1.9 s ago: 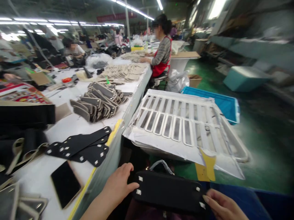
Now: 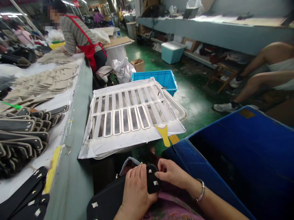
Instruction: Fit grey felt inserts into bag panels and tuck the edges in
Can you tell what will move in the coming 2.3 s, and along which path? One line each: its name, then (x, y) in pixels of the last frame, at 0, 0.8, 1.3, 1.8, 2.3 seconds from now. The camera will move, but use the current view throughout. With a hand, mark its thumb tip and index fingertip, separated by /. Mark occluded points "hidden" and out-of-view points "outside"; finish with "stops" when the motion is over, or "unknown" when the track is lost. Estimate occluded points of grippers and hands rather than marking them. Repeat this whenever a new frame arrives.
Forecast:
black studded bag body with beige rim: (120, 196) (124, 197) (119, 198) (113, 201) (114, 196)
left hand: (152, 184)/(148, 167) (154, 195)/(156, 184) outside (74, 218)/outside (80, 214)/outside
right hand: (157, 175)/(161, 173) (157, 172)/(151, 160) outside/(90, 197) outside/(88, 198) outside/(89, 199)

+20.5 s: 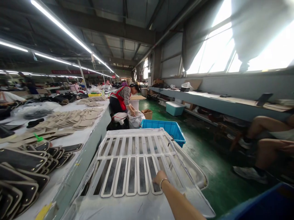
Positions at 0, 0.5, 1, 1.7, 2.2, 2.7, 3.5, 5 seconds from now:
grey felt insert with white border and black pocket: hidden (161, 167) (141, 194) outside outside outside hidden outside

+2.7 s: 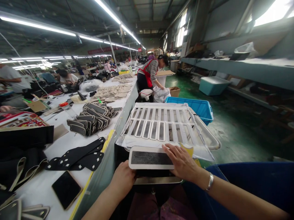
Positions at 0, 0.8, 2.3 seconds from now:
black studded bag body with beige rim: (155, 182) (148, 183) (151, 172)
grey felt insert with white border and black pocket: (153, 158) (148, 174) (153, 172)
left hand: (135, 173)/(138, 170) (122, 177)/(121, 166) (157, 180)/(166, 176)
right hand: (173, 166)/(162, 147) (163, 180)/(152, 167) (180, 172)/(173, 169)

